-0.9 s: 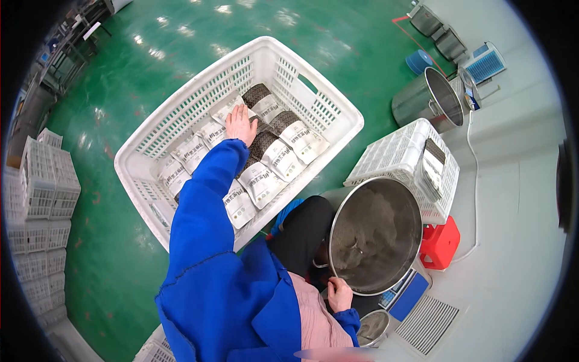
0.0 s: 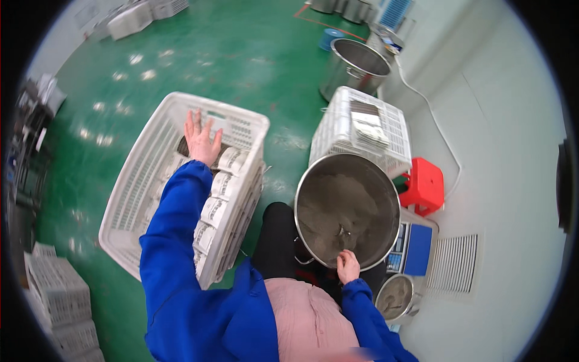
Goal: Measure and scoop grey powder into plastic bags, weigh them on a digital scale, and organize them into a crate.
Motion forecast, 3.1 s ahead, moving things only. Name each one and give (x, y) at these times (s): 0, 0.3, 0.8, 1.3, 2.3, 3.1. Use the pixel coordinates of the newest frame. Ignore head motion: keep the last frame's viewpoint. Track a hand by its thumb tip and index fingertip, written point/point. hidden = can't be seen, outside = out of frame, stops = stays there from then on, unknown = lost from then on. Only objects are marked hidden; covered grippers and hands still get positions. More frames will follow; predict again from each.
empty white and brown plastic pouch: (367, 121) (367, 121) (364, 125) (389, 149) (356, 262) (340, 271)
left hand: (216, 133)/(208, 121) (333, 137)/(334, 116) (363, 135)/(354, 127) (375, 167)/(381, 165) (350, 271)/(353, 261) (347, 262)/(341, 263)
right hand: (338, 257)/(339, 254) (334, 252)/(334, 252) (331, 255)/(332, 255) (328, 254)/(329, 257) (354, 256)/(350, 261) (348, 261)/(347, 271)

